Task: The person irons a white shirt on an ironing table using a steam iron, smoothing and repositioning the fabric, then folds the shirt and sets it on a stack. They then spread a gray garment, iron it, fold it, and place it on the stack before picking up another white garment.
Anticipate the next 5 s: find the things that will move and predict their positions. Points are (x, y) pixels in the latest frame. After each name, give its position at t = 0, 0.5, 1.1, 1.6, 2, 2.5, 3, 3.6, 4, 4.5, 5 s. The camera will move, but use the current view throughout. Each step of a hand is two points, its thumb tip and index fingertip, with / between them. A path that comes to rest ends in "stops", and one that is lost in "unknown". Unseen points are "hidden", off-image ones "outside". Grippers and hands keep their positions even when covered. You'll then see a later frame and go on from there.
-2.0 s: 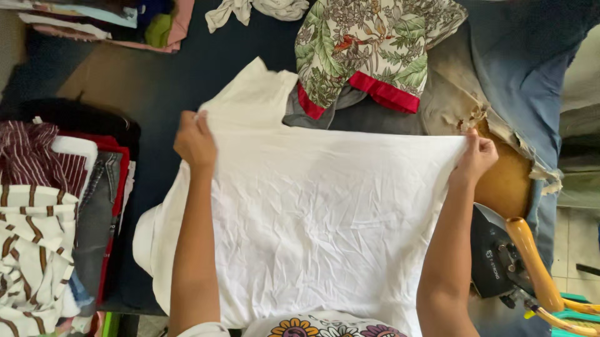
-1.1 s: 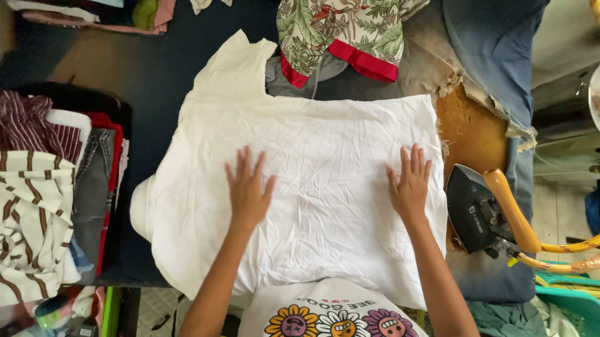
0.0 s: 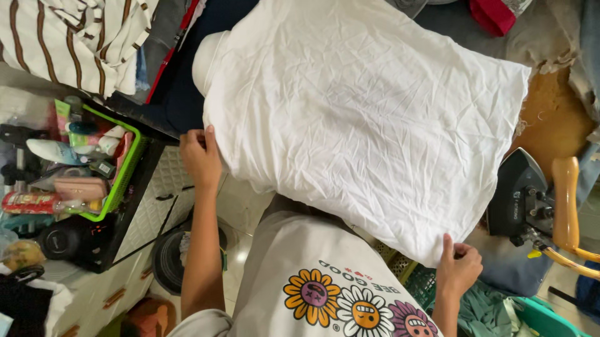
white shirt: (356, 117) (355, 116) (358, 112) (358, 103) (349, 109) (348, 107) (342, 102) (348, 106) stops
black steam iron with wooden handle: (530, 201) (530, 201) (530, 201) (529, 192) (310, 169) (354, 193) (373, 144) (291, 35) (359, 131) (413, 81) (399, 156)
left hand: (210, 127)/(206, 135) (205, 112)/(202, 121) (199, 104)/(197, 107) (206, 156)/(211, 160) (168, 166)/(175, 166) (137, 173)/(145, 168) (199, 91)/(193, 95) (165, 79)/(155, 71) (226, 6)/outside (252, 6)/outside (238, 9)/outside
right hand: (447, 236)/(456, 248) (449, 234)/(460, 244) (411, 191)/(438, 170) (533, 183)/(547, 187) (311, 169)/(316, 150) (355, 185)/(365, 186) (389, 143)/(391, 126) (291, 13)/(289, 10) (373, 131)/(371, 128) (432, 74)/(433, 63) (420, 161)/(416, 156)

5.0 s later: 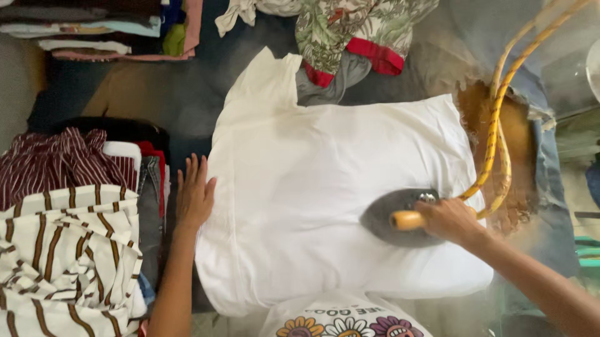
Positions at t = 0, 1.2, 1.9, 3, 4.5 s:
white shirt: (333, 197) (333, 197) (345, 210) (339, 171) (340, 177)
black steam iron with wooden handle: (408, 218) (544, 213) (532, 194) stops
left hand: (214, 178)/(202, 155) (223, 262)/(193, 251) (214, 327)/(214, 333) (225, 243)/(210, 250) (234, 269)/(239, 261)
right hand: (428, 215)/(422, 211) (568, 234)/(568, 194) (494, 292)/(474, 280) (488, 211)/(501, 202) (329, 226)/(317, 221)

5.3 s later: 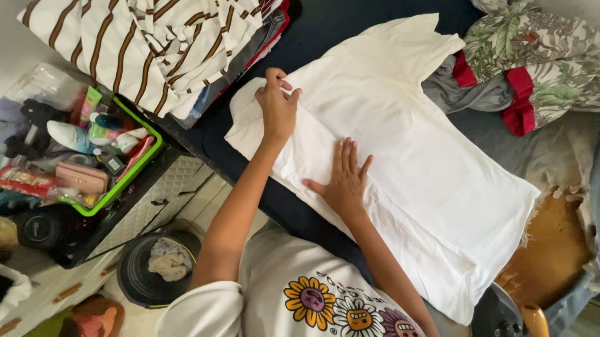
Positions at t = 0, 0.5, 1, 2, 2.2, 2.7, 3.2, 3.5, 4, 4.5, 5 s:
white shirt: (380, 164) (385, 166) (382, 162) (375, 168) (375, 168) (374, 165) (367, 193) (366, 190) (362, 188) (368, 188) (352, 186)
black steam iron with wooden handle: (508, 318) (508, 318) (340, 177) (494, 325) (496, 333) (512, 330) (512, 330) (512, 330) (512, 330) (502, 322) (445, 202)
left hand: (299, 93)/(285, 81) (268, 118)/(259, 110) (226, 134)/(224, 136) (251, 125)/(249, 120) (292, 101)/(291, 96) (418, 30)/(397, 14) (250, 171)/(262, 170) (303, 79)/(286, 83) (296, 70)/(285, 65) (295, 106)/(292, 95) (269, 176)/(262, 165)
right hand: (306, 184)/(344, 145) (510, 277)/(544, 295) (352, 180)/(356, 158) (494, 321)/outside (499, 336)/outside (510, 186)/(523, 169) (448, 279)/(452, 268) (503, 245)/(525, 250) (509, 239)/(527, 246) outside (462, 213)/(472, 202)

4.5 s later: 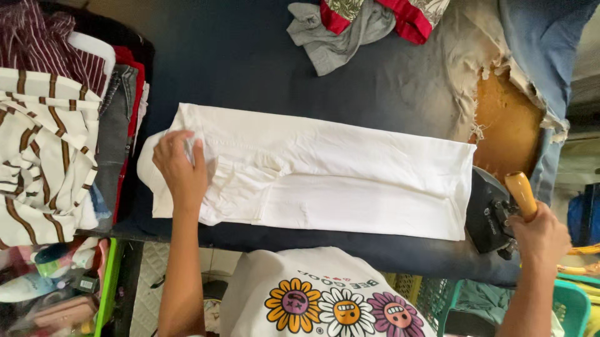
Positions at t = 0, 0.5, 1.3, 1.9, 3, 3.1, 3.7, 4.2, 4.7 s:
white shirt: (314, 173) (302, 178) (303, 169) (312, 177) stops
black steam iron with wooden handle: (499, 212) (391, 142) (448, 171) (364, 107) (316, 78) (316, 78) (321, 72) (256, 145) (246, 63)
left hand: (199, 142)/(190, 135) (218, 218)/(205, 214) (228, 234)/(216, 211) (211, 247)/(215, 230) (204, 144)/(198, 142) (205, 152)/(192, 150) (215, 161)/(210, 150) (172, 258)/(140, 242) (138, 335)/(111, 332)
right hand: (515, 219)/(533, 211) (410, 143)/(414, 127) (464, 169)/(473, 164) (383, 92)/(386, 82) (282, 145)/(288, 132) (283, 151)/(287, 140) (340, 75)/(346, 44) (281, 138)/(257, 104) (248, 51)/(244, 17)

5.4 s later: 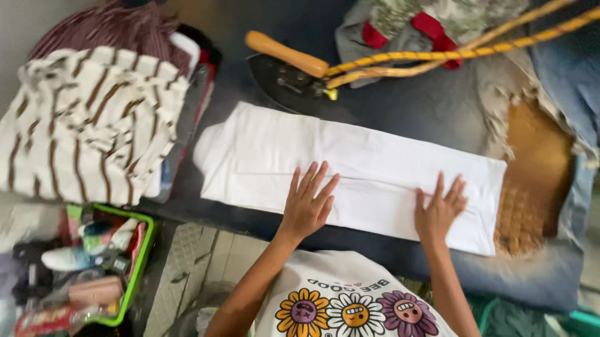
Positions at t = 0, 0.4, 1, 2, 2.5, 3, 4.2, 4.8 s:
white shirt: (352, 178) (338, 179) (300, 159) (282, 161) stops
left hand: (332, 195)/(337, 175) (397, 200)/(405, 166) (226, 127)/(261, 114) (252, 146)/(250, 134) (303, 166)/(299, 156) (302, 154)/(298, 146) (251, 138)/(241, 113) (263, 178)/(246, 153)
right hand: (417, 190)/(440, 172) (462, 224)/(484, 230) (281, 233)/(289, 181) (353, 175)/(356, 170) (320, 173)/(324, 168) (323, 160)/(326, 153) (344, 152)/(343, 126) (295, 71)/(290, 38)

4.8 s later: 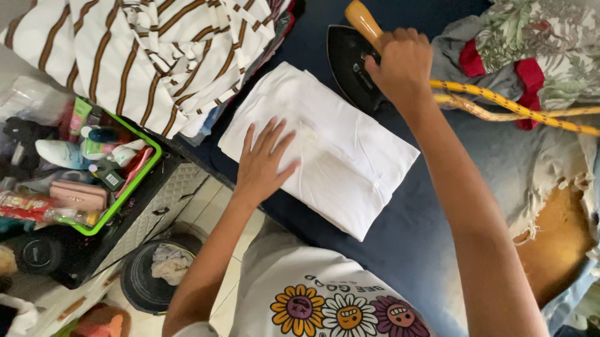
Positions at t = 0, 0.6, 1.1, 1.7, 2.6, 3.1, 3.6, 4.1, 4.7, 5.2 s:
white shirt: (319, 150) (319, 150) (319, 150) (319, 150) (319, 150) (319, 150) (319, 150) (319, 150) (307, 150) (576, 135)
black steam iron with wooden handle: (366, 66) (318, 160) (392, 147) (486, 246) (344, 230) (462, 297) (366, 196) (466, 228) (488, 280) (488, 280)
left hand: (295, 164)/(290, 132) (217, 182)/(200, 161) (178, 207)/(160, 192) (319, 209)/(323, 181) (160, 199)/(165, 179) (340, 194)/(352, 173) (276, 197)/(261, 162) (260, 187)/(255, 163) (413, 159)/(407, 152) (557, 14)/outside
right hand: (373, 66)/(387, 29) (330, 150)/(323, 121) (404, 129)/(404, 118) (498, 244)/(515, 254) (361, 219)/(363, 211) (474, 290)/(498, 292) (394, 185)/(394, 167) (453, 222)/(500, 212) (347, 227)/(362, 233) outside

